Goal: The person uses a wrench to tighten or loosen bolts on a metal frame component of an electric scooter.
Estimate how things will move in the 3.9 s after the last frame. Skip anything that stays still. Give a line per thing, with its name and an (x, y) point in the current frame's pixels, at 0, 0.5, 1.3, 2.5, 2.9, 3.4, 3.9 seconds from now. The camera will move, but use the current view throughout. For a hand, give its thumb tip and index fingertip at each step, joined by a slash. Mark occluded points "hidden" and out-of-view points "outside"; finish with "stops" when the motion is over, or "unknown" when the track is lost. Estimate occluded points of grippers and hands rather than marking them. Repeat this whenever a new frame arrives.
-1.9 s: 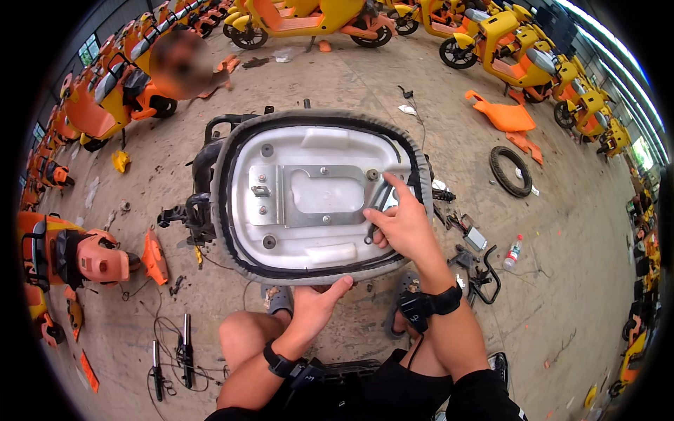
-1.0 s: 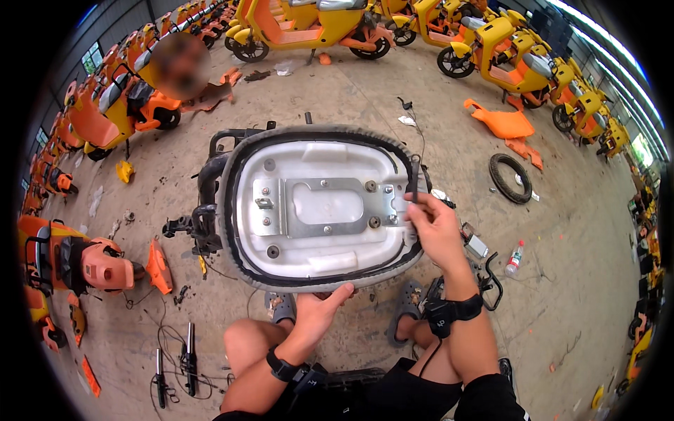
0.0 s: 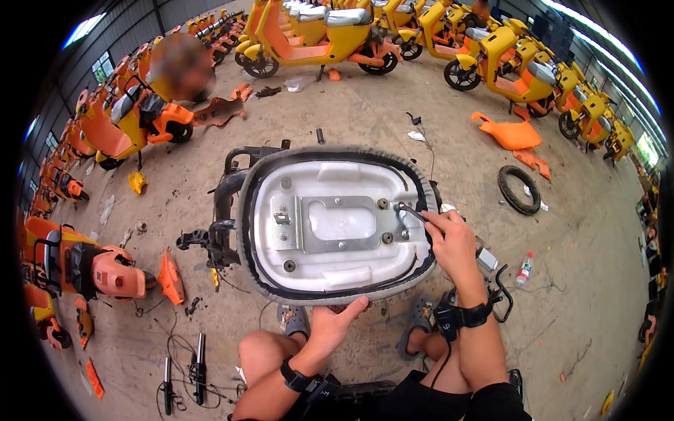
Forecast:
metal L-shaped socket wrench: (419, 216) (419, 226) (386, 219) (422, 212) stops
left hand: (365, 298)/(359, 289) (363, 299)/(358, 288) (364, 299)/(359, 289) (366, 286)/(366, 277) (370, 289)/(370, 280) (371, 289)/(370, 282) (367, 290)/(365, 283)
right hand: (430, 226)/(427, 214) (429, 246)/(425, 228) (354, 240)/(357, 236) (447, 227)/(434, 223) (437, 231)/(430, 225) stops

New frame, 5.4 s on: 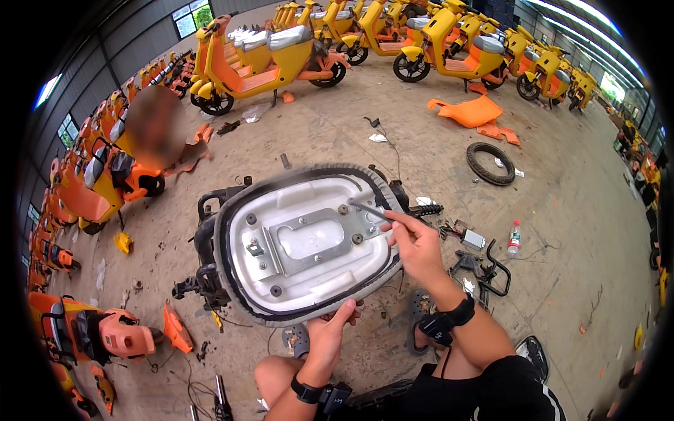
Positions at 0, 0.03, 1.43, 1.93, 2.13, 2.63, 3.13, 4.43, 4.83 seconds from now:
metal L-shaped socket wrench: (373, 210) (376, 211) (383, 223) (368, 231) (358, 229) (357, 227) (361, 199) (385, 214) (385, 221)
right hand: (394, 226)/(387, 211) (398, 226)/(392, 211) (402, 237)/(402, 226) (368, 254)/(366, 248) (349, 255)/(350, 250) (349, 251)/(351, 243) (390, 222)/(381, 217) (405, 227)/(402, 219) (403, 236)/(399, 225)

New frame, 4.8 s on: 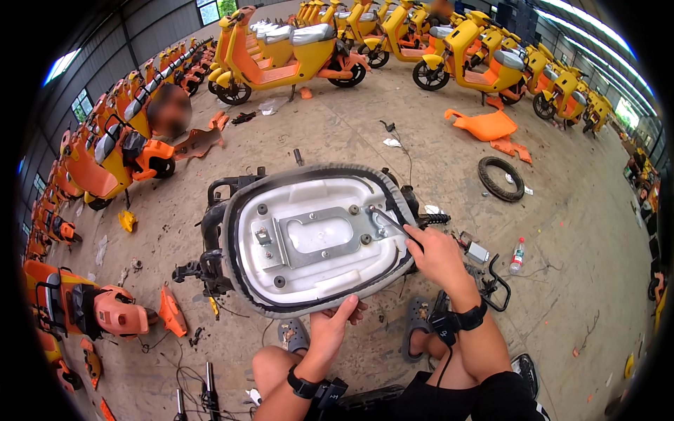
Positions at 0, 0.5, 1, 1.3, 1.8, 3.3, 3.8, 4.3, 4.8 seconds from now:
metal L-shaped socket wrench: (395, 224) (392, 230) (369, 229) (358, 225) (365, 221) (398, 210) (393, 218) (393, 217) (372, 228)
right hand: (411, 241)/(408, 229) (404, 247)/(405, 233) (360, 250)/(358, 242) (340, 246)/(339, 241) (362, 234)/(361, 227) (421, 227)/(414, 219) (414, 233)/(409, 224) (417, 232)/(412, 222) (380, 268)/(369, 252)

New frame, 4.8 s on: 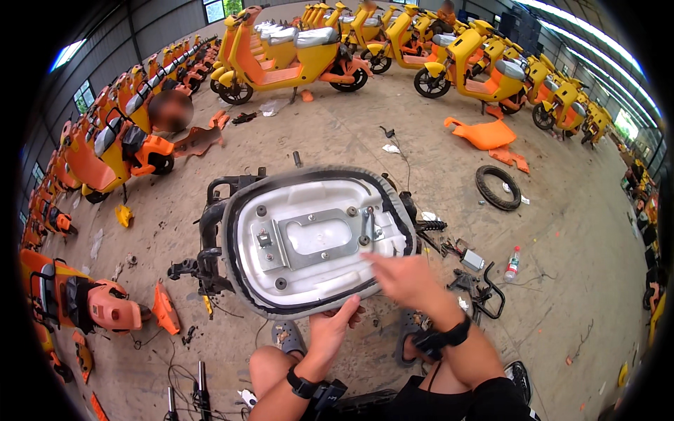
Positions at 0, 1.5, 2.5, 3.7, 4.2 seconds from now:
metal L-shaped socket wrench: (372, 232) (383, 215) (395, 218) (382, 230) (365, 231)
right hand: (379, 271)/(369, 255) (405, 226)/(402, 214) (413, 240)/(408, 229) (385, 246)/(384, 234) (355, 250)/(357, 243)

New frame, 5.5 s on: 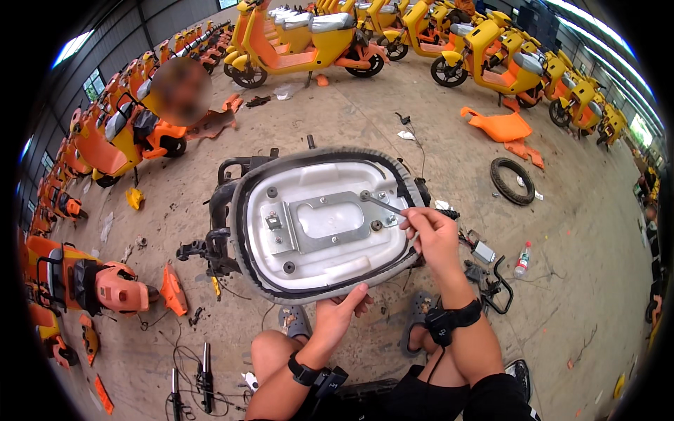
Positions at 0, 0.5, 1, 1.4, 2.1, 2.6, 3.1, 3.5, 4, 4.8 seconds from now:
metal L-shaped socket wrench: (390, 207) (409, 203) (408, 205) (407, 208) (407, 207) (407, 212) (398, 222) (382, 218) (375, 216) (372, 215)
right hand: (412, 215)/(402, 215) (435, 214)/(426, 208) (432, 214)/(424, 209) (425, 218)/(422, 212) (426, 222)/(422, 211) (421, 228)/(423, 216) (401, 239)/(406, 232) (373, 240)/(378, 238) (357, 244)/(362, 243) (345, 241)/(348, 242)

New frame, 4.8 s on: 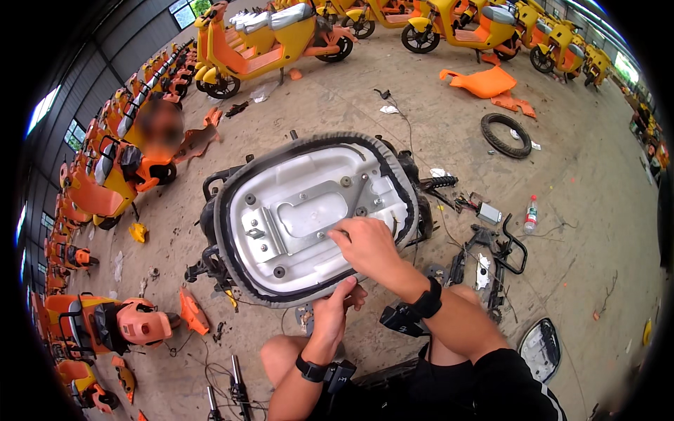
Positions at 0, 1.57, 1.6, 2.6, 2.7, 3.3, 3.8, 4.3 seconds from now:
metal L-shaped socket wrench: (356, 200) (394, 187) (395, 187) (394, 187) (392, 191) (391, 189) (387, 198) (364, 203)
right hand: (333, 233)/(338, 232) (422, 196)/(418, 190) (421, 197)/(418, 191) (421, 196)/(418, 191) (417, 204)/(415, 199) (415, 202)/(408, 193) (405, 216)/(404, 202) (357, 232)/(358, 224)

